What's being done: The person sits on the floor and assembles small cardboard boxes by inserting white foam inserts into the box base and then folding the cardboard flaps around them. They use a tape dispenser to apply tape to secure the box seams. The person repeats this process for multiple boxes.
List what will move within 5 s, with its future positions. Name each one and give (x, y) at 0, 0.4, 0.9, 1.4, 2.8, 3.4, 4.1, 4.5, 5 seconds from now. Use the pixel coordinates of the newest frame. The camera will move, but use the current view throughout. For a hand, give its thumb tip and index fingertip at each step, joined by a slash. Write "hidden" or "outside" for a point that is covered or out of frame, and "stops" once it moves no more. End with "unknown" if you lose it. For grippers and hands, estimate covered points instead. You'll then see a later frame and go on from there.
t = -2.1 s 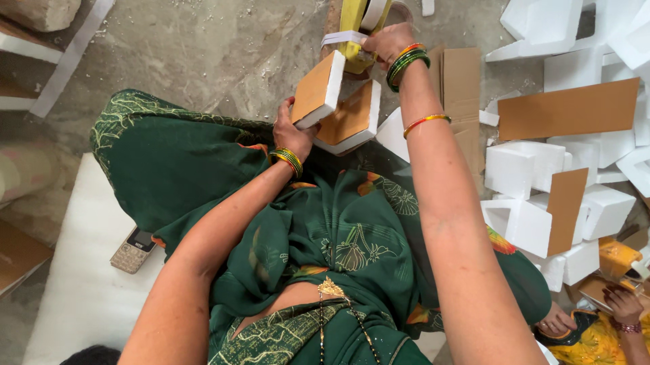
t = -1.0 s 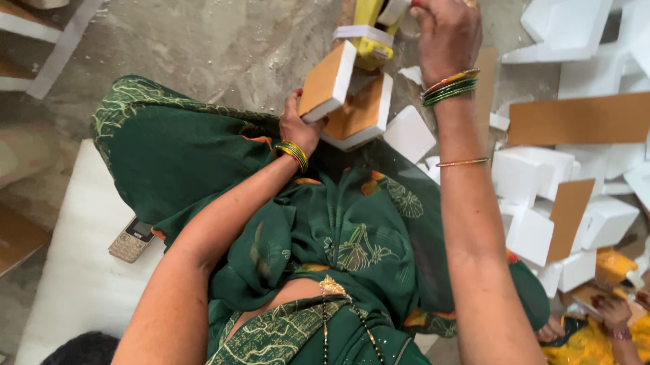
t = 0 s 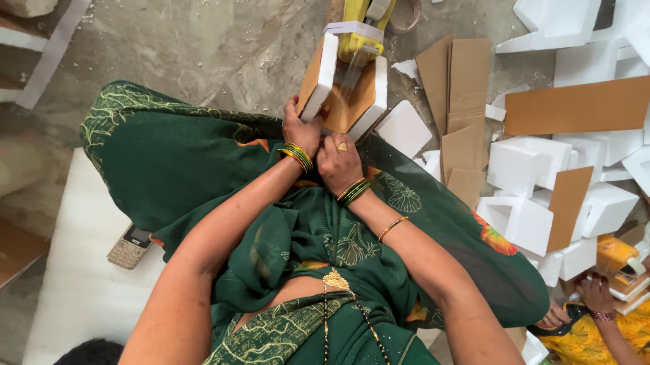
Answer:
foam box wrapped in brown cardboard: (341, 89) (347, 84) (349, 82) (347, 82) (344, 121) (349, 141) (361, 169) (389, 205) (390, 215)
left hand: (324, 109)/(297, 96) (329, 108)/(317, 97) (336, 117)/(319, 101) (332, 113)/(318, 103) (322, 144)/(309, 126) (321, 148)/(312, 130) (327, 173)/(321, 145) (379, 214)/(396, 217) (387, 249)/(404, 255)
right hand: (321, 153)/(326, 149) (326, 148)/(326, 139) (326, 148)/(326, 136) (336, 146)/(347, 139) (388, 115)/(385, 105) (367, 62)/(362, 71) (379, 90)/(374, 91) (371, 137)/(362, 126) (398, 161)/(393, 116)

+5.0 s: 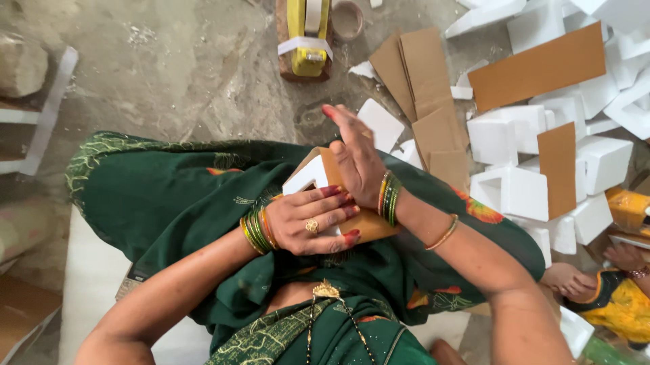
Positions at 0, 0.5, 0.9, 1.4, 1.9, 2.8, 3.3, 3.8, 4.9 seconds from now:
long brown cardboard strip: (537, 67) (537, 67) (537, 67) (537, 67) (553, 64) (406, 134) (98, 92) (199, 88) (285, 109)
white U-shaped foam insert: (498, 137) (498, 137) (498, 137) (498, 137) (498, 137) (498, 137) (451, 66) (276, 106) (286, 112)
left hand: (344, 230)/(358, 232) (214, 146)/(199, 128) (98, 123)/(67, 114) (157, 115)/(130, 100) (155, 130)/(127, 112) (338, 149)/(350, 114) (131, 130)/(108, 116) (192, 122)/(192, 119) (264, 114)/(258, 110)
right hand: (335, 145)/(328, 107) (426, 93)/(415, 95) (474, 59)/(472, 33) (527, 48)/(574, 12) (527, 76)/(544, 56) (477, 119)/(483, 110) (445, 120)/(450, 116) (280, 119)/(275, 106) (292, 104)/(300, 99)

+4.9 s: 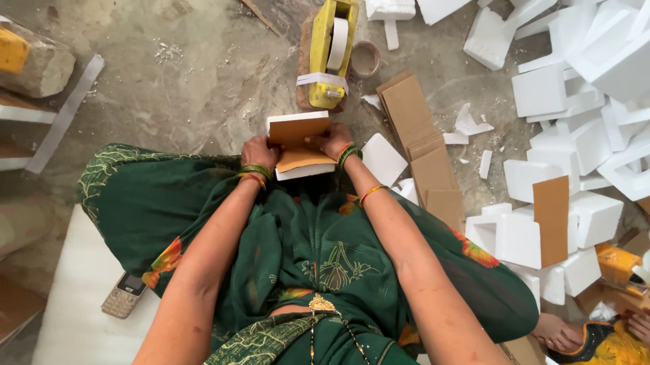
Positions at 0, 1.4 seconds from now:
left hand: (280, 146)/(274, 142) (279, 142)/(259, 138)
right hand: (308, 140)/(316, 136) (305, 191)/(301, 166)

